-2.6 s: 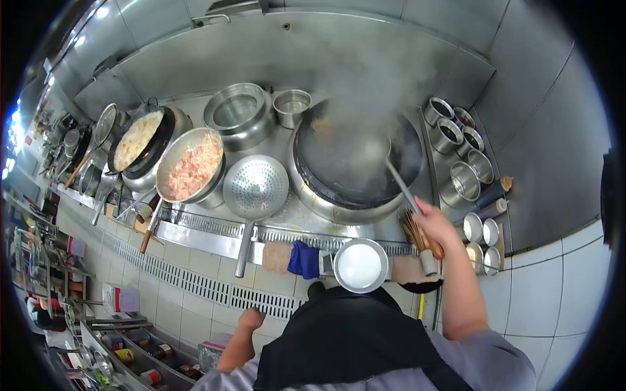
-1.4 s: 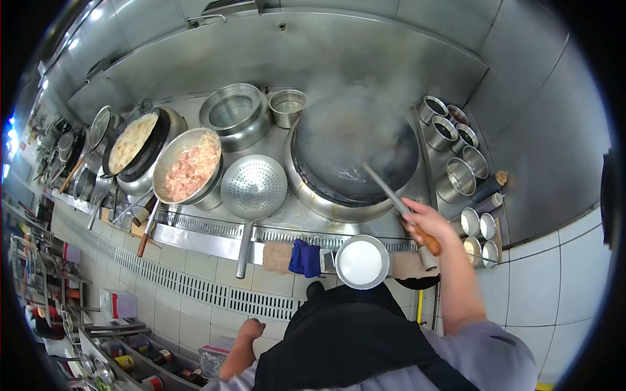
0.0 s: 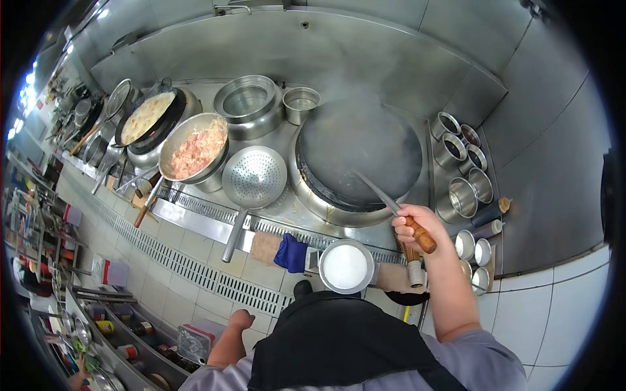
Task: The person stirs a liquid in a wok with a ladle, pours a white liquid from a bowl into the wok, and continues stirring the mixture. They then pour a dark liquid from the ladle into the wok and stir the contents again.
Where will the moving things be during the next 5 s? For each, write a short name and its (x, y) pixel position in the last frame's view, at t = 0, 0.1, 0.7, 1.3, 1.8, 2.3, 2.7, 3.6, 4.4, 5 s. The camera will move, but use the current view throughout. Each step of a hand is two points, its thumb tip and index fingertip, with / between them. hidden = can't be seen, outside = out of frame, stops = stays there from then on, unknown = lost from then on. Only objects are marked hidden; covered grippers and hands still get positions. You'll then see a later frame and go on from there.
long metal ladle with wooden handle: (379, 193) (388, 192) (461, 116) (480, 96) (482, 98) (484, 99) (483, 96) (419, 145) (380, 185) (374, 189)
shallow steel bowl of white liquid: (346, 266) (346, 266) (346, 266) (346, 266) (346, 266) (346, 266) (346, 266) (346, 267) (294, 255) (281, 249)
left hand: (254, 317)/(246, 317) (258, 316)/(251, 317) (272, 330)/(268, 335) (272, 331)/(269, 337) (271, 334)/(268, 340) (282, 307)/(277, 310) (318, 277)/(318, 286) (324, 277)/(325, 279) (271, 273)/(273, 275) (257, 264)/(259, 265)
right hand: (401, 211)/(394, 207) (413, 209)/(410, 207) (506, 167)/(488, 147) (516, 155)/(500, 129) (513, 174)/(503, 140) (512, 185)/(507, 146) (512, 191)/(511, 148) (434, 192)/(435, 169) (395, 226)/(394, 207) (392, 219)/(385, 210)

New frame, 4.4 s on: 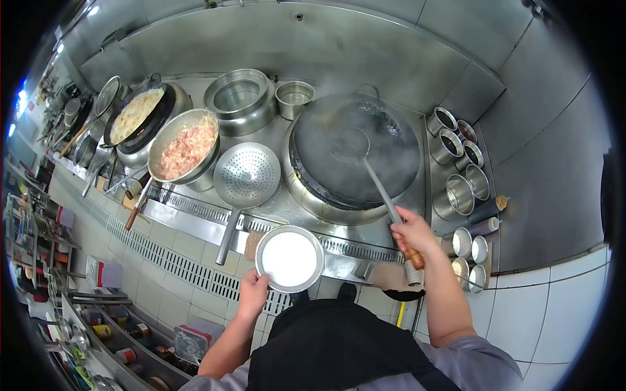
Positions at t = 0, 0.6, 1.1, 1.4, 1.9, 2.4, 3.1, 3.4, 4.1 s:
long metal ladle with wooden handle: (378, 184) (373, 190) (396, 171) (400, 166) (373, 173) (372, 187) (390, 172) (395, 184) (396, 186)
shallow steel bowl of white liquid: (290, 258) (276, 251) (273, 247) (271, 244) (267, 229) (277, 172) (321, 103) (335, 88) (340, 76)
left hand: (267, 276)/(269, 278) (252, 267)/(254, 267) (251, 263)/(254, 266) (249, 259)/(251, 264) (242, 246)/(244, 248) (243, 184)/(247, 183) (289, 106)/(292, 111) (306, 88)/(307, 93) (315, 76)/(314, 80)
right hand: (394, 227)/(392, 206) (392, 221)/(384, 210) (414, 219)/(411, 199) (415, 220)/(415, 198) (381, 211)/(387, 193) (378, 225)/(377, 208) (391, 216)/(395, 199) (406, 225)/(402, 207) (406, 230)/(401, 209)

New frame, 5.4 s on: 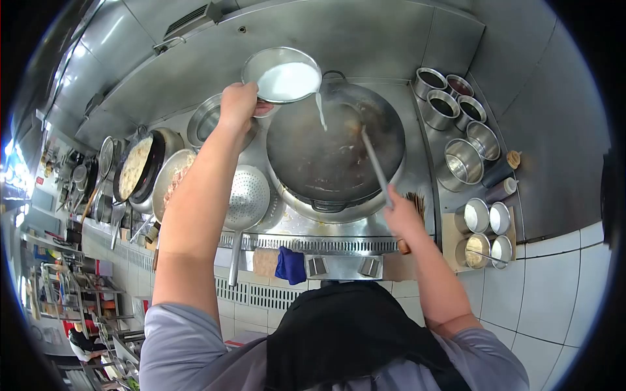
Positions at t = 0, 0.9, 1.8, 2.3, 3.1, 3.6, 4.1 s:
long metal ladle with wooden handle: (375, 162) (369, 186) (394, 177) (381, 170) (363, 161) (386, 183) (364, 162)
shallow steel bowl of white liquid: (282, 75) (288, 72) (352, 76) (465, 132) (464, 163) stops
left hand: (256, 84)/(259, 89) (259, 83)/(261, 85) (319, 85)/(322, 92) (443, 135)/(443, 137) (448, 161)/(444, 170) (414, 168)/(401, 178) (339, 222)/(338, 209)
right hand: (387, 212)/(391, 187) (393, 231)/(393, 209) (409, 219)/(406, 196) (384, 205)/(379, 192) (385, 211)/(382, 205) (408, 217)/(403, 193) (381, 208)/(383, 184)

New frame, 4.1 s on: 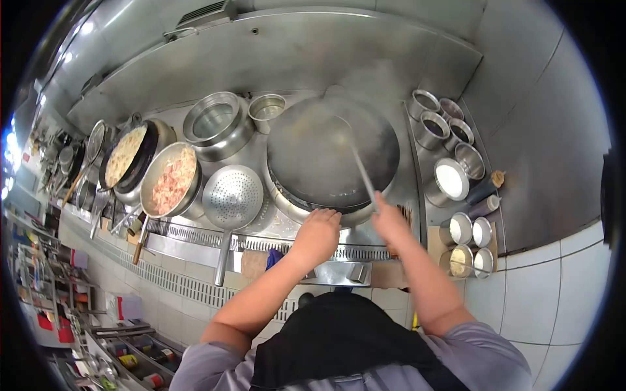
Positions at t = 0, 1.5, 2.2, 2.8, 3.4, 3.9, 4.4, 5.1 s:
long metal ladle with wooden handle: (362, 171) (344, 203) (356, 195) (356, 192) (374, 172) (359, 178) (349, 192) (369, 149)
left hand: (338, 224)/(338, 212) (251, 307)/(252, 299) (284, 285)/(284, 275) (338, 227)/(334, 217) (336, 238)/(334, 221) (334, 238)/(335, 223) (334, 239)/(334, 224) (324, 249)/(324, 237)
right hand: (376, 216)/(378, 193) (373, 237)/(368, 216) (369, 219)/(370, 196) (382, 225)/(373, 206) (390, 213)/(388, 190) (370, 208)/(373, 186) (372, 225)/(373, 204) (384, 181)/(385, 161)

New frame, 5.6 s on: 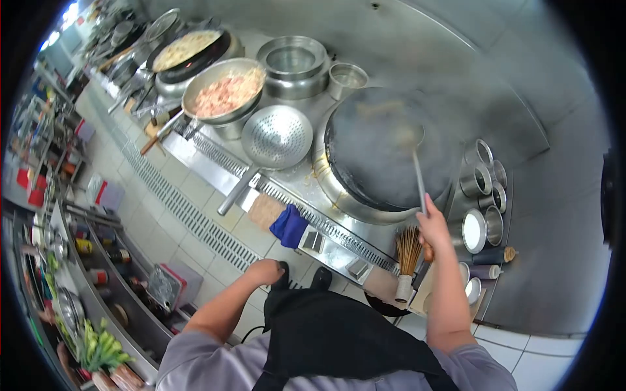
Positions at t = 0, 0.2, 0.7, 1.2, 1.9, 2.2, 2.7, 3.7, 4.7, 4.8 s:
long metal ladle with wooden handle: (419, 178) (403, 196) (424, 202) (447, 184) (410, 184) (406, 207) (478, 183) (542, 139) (445, 164) (419, 168)
left hand: (283, 269)/(274, 274) (306, 277)/(301, 277) (330, 259)/(335, 260) (310, 266)/(313, 271) (226, 289)/(227, 293) (222, 272)/(224, 276) (215, 282)/(218, 287) (217, 283)/(220, 285) (221, 290)/(222, 292) (219, 291)/(221, 293)
right hand: (418, 219)/(424, 198) (417, 240)/(420, 218) (443, 245)/(444, 222) (456, 227)/(460, 208) (406, 217)/(412, 204) (427, 234)/(427, 227) (503, 238)/(495, 219) (554, 209)/(549, 180) (436, 206)/(448, 185) (409, 199)/(420, 185)

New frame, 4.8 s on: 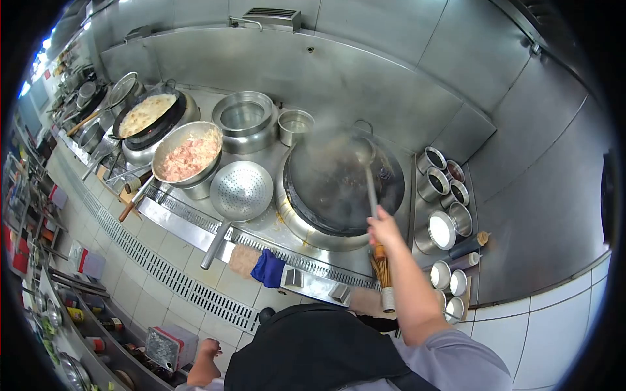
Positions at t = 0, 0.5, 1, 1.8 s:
long metal ladle with wooden handle: (372, 191) (354, 206) (362, 230) (376, 219)
left hand: (217, 342)/(220, 345) (212, 339)/(213, 340) (212, 329)/(212, 329) (213, 325)/(218, 328)
right hand: (368, 219)/(376, 205) (357, 232)/(361, 216) (376, 260)/(374, 244) (390, 256)/(390, 240)

